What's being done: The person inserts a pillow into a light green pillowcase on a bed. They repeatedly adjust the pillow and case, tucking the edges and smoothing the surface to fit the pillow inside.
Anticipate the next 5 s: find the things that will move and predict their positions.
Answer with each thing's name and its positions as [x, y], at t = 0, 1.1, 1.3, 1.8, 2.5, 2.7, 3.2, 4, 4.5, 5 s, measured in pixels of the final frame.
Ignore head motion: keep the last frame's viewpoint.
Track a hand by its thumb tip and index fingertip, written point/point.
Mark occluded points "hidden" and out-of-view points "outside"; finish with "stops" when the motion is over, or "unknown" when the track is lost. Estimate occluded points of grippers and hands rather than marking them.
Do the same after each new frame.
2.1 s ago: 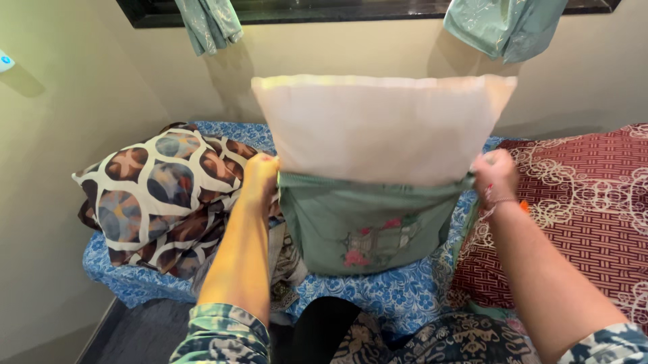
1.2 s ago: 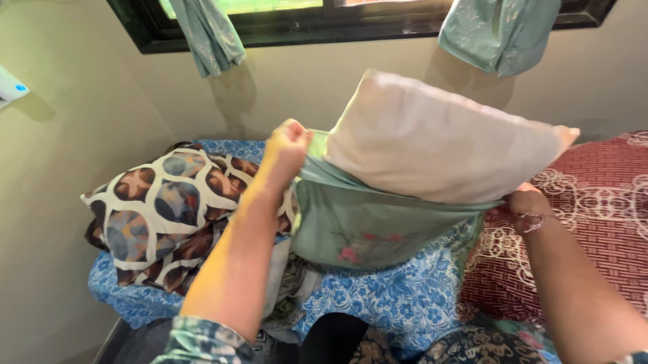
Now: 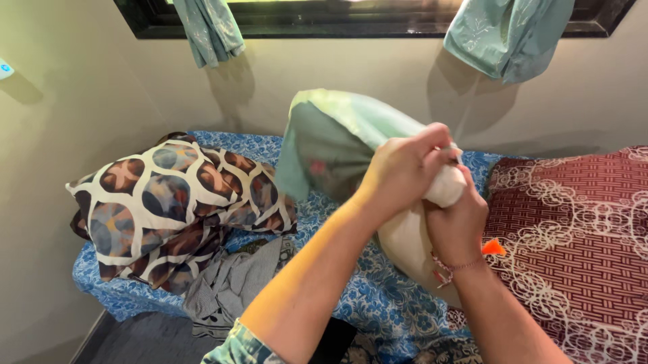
white pillow: [407, 238] [376, 313] [373, 323] [374, 342] [437, 324] [438, 323] [409, 323] [364, 323] [354, 324] [361, 257]
light green pillowcase: [334, 147] [355, 215] [359, 222] [353, 239] [357, 260] [360, 263] [366, 256] [376, 238] [377, 247] [370, 204]
left hand: [446, 153]/[443, 152] [374, 237]/[368, 236] [384, 261]/[381, 256] [372, 289]/[367, 288] [370, 326]/[365, 326] [372, 330]/[367, 327] [397, 342]/[396, 334] [329, 283]/[324, 278] [397, 353]/[407, 315] [328, 259]/[324, 245]
right hand: [422, 190]/[443, 166] [388, 274]/[374, 266] [367, 267]/[365, 256] [334, 247]/[335, 238] [336, 275]/[338, 268] [340, 270]/[342, 264] [350, 263]/[353, 257] [388, 291]/[394, 287] [437, 301]/[440, 296] [418, 241]/[417, 234]

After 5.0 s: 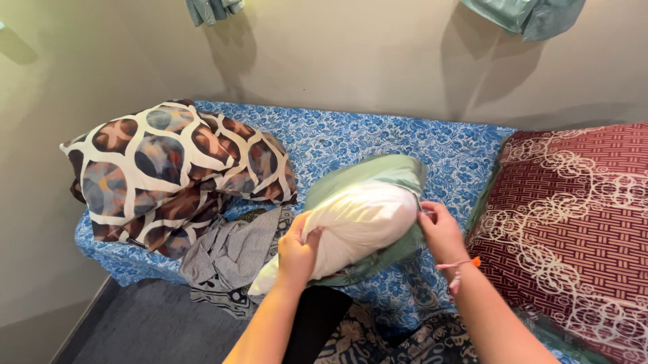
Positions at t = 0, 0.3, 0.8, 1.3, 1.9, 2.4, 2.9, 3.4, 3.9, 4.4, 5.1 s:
white pillow: [359, 227] [369, 259] [327, 281] [304, 279] [322, 288] [339, 308] [393, 322] [458, 279] [470, 292] [489, 287] [391, 225]
light green pillowcase: [370, 174] [357, 193] [364, 204] [357, 211] [375, 226] [389, 239] [414, 247] [459, 149] [402, 221] [404, 221] [388, 171]
left hand: [324, 227]/[322, 215] [355, 254]/[352, 228] [406, 264]/[372, 223] [381, 212]/[371, 195] [415, 293]/[417, 300] [431, 279]/[430, 280] [350, 254]/[329, 238] [374, 258]/[366, 244] [388, 288]/[364, 266] [394, 303]/[379, 270] [307, 180]/[311, 178]
right hand: [419, 213]/[419, 206] [398, 216]/[392, 212] [411, 243]/[402, 240] [396, 292]/[390, 298] [423, 295]/[409, 296] [414, 265]/[410, 247] [473, 284]/[472, 272] [394, 234]/[394, 215] [371, 301]/[371, 278] [416, 282]/[425, 264] [493, 172]/[487, 174]

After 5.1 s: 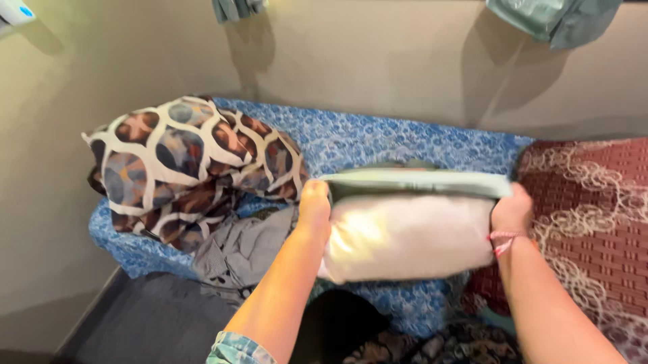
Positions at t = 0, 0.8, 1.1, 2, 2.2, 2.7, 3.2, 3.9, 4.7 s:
white pillow: [405, 235] [371, 312] [365, 318] [347, 331] [348, 330] [347, 359] [413, 363] hidden hidden
light green pillowcase: [405, 180] [357, 240] [360, 239] [336, 255] [334, 253] [360, 258] [343, 279] [330, 270] [349, 279]
left hand: [325, 183]/[328, 181] [292, 289]/[279, 279] [283, 275]/[286, 281] [292, 314]/[283, 315] [287, 288]/[287, 285] [332, 201]/[318, 186] [369, 233]/[356, 212] [405, 289]/[403, 286] [256, 237]/[283, 245]
right hand: [512, 188]/[505, 190] [457, 297]/[448, 286] [456, 293]/[449, 289] [363, 271]/[364, 270] [360, 277]/[366, 275] [352, 304]/[355, 311] [376, 273]/[373, 279] [420, 229]/[401, 214] [442, 224]/[415, 222]

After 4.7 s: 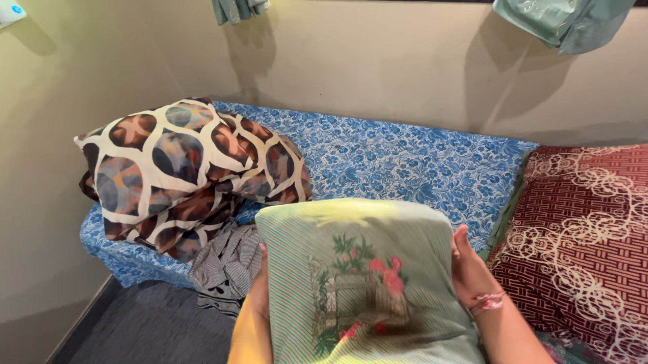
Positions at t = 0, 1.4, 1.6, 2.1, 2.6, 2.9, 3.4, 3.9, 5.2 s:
white pillow: hidden [387, 303] [396, 304] [480, 330] [531, 359] outside [397, 329] [471, 361] [379, 326]
light green pillowcase: [359, 283] [369, 217] [379, 214] [392, 228] [402, 262] [432, 281] [435, 284] [398, 264] [395, 219]
left hand: [262, 241]/[288, 249] [333, 228]/[340, 219] [363, 239]/[353, 220] [442, 271]/[448, 263] [496, 351]/[503, 337] [335, 186]/[326, 158] [290, 184]/[292, 192] [257, 168]/[252, 177] [400, 240]/[390, 222]
right hand: [456, 226]/[426, 223] [413, 271]/[404, 256] [408, 283]/[400, 245] [448, 253]/[435, 255] [475, 285]/[463, 283] [484, 280]/[471, 274] [473, 288]/[458, 280] [456, 289]/[447, 268] [418, 268]/[418, 262]

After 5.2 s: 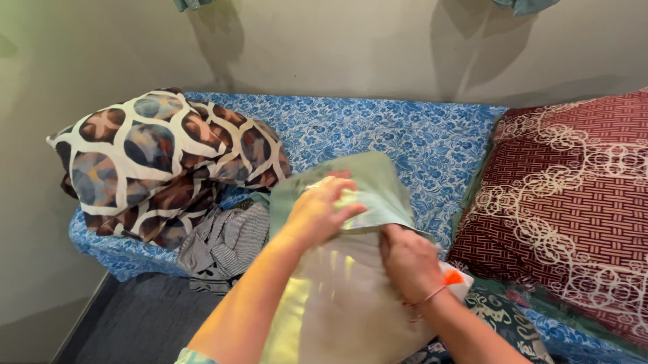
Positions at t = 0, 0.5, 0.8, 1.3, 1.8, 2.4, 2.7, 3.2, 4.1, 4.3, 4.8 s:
white pillow: [349, 293] [344, 320] [342, 305] [352, 290] [342, 315] [346, 304] [343, 299] [346, 295] [352, 297] [344, 303] [343, 298]
light green pillowcase: [359, 192] [333, 211] [327, 207] [361, 209] [345, 222] [344, 222] [340, 214] [339, 217] [342, 190] [352, 215] [349, 209]
left hand: [363, 211]/[354, 195] [398, 258]/[403, 237] [389, 191]/[390, 188] [360, 200]/[355, 201] [337, 261]/[316, 243] [305, 249]/[291, 251] [312, 243]/[283, 233] [320, 247]/[309, 212] [327, 235]/[321, 215] [321, 247]/[321, 237] [328, 236]/[326, 233]
right hand: [385, 238]/[385, 232] [362, 278]/[352, 265] [361, 294]/[349, 280] [390, 280]/[382, 275] [355, 301]/[357, 293] [382, 264]/[391, 246] [384, 256]/[393, 229] [390, 247]/[394, 223] [391, 254]/[385, 232] [387, 270]/[381, 259] [363, 258]/[358, 228]

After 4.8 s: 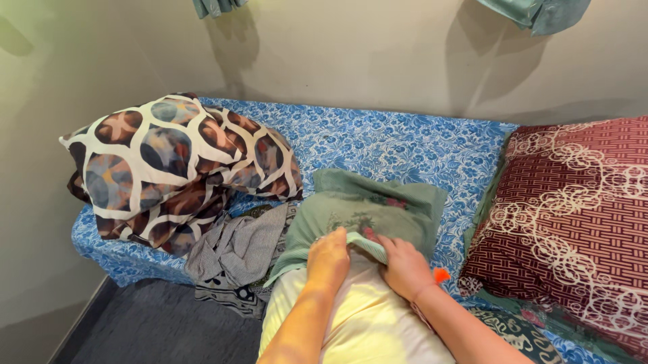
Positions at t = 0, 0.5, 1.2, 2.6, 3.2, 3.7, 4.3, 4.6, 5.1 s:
white pillow: [359, 308] [330, 302] [341, 311] [336, 315] [337, 312] [347, 305] [369, 321] [373, 313] [387, 296]
light green pillowcase: [367, 217] [368, 221] [364, 220] [373, 224] [371, 223] [355, 227] [361, 217] [355, 227] [374, 217]
left hand: [345, 244]/[343, 240] [290, 258]/[282, 245] [311, 241]/[309, 236] [322, 258]/[325, 248] [308, 248]/[310, 241] [288, 253]/[288, 247] [362, 241]/[364, 234] [341, 237]/[343, 227] [349, 243]/[353, 207]
right hand: [381, 267]/[375, 237] [355, 256]/[357, 238] [324, 239]/[317, 232] [337, 251]/[325, 222] [346, 255]/[339, 241] [381, 250]/[382, 241] [378, 256]/[371, 240] [409, 260]/[411, 248] [421, 239]/[421, 231]

